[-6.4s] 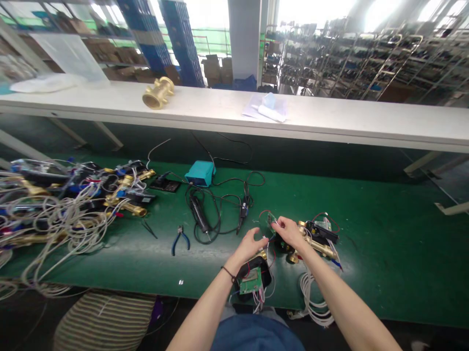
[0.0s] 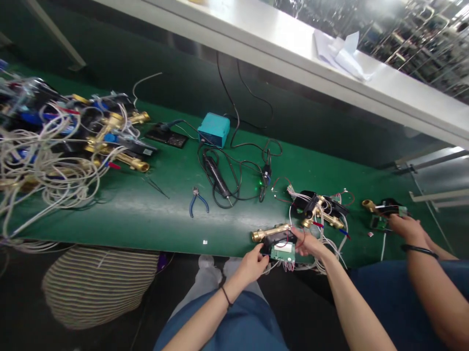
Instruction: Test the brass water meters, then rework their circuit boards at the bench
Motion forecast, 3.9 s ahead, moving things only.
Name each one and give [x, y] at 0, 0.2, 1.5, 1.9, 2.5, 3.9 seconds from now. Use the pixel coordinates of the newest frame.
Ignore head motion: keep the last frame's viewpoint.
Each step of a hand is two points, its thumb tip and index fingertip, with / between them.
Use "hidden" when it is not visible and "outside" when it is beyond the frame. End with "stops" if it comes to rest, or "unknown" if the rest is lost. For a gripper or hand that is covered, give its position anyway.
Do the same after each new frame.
brass water meter with open black housing and green circuit board: [277, 244] [277, 244] hidden hidden [141, 238] [136, 244]
blue-handled cutting pliers: [198, 201] [198, 201] [191, 195] [195, 204] [204, 225] [166, 269]

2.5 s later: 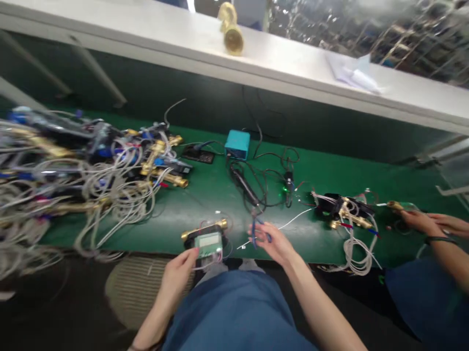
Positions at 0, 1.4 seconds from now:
blue-handled cutting pliers: [256, 229] [228, 268]
left hand: [199, 246]/[198, 252] [210, 259]/[204, 258]
right hand: [261, 226]/[254, 228] [232, 281]/[228, 259]

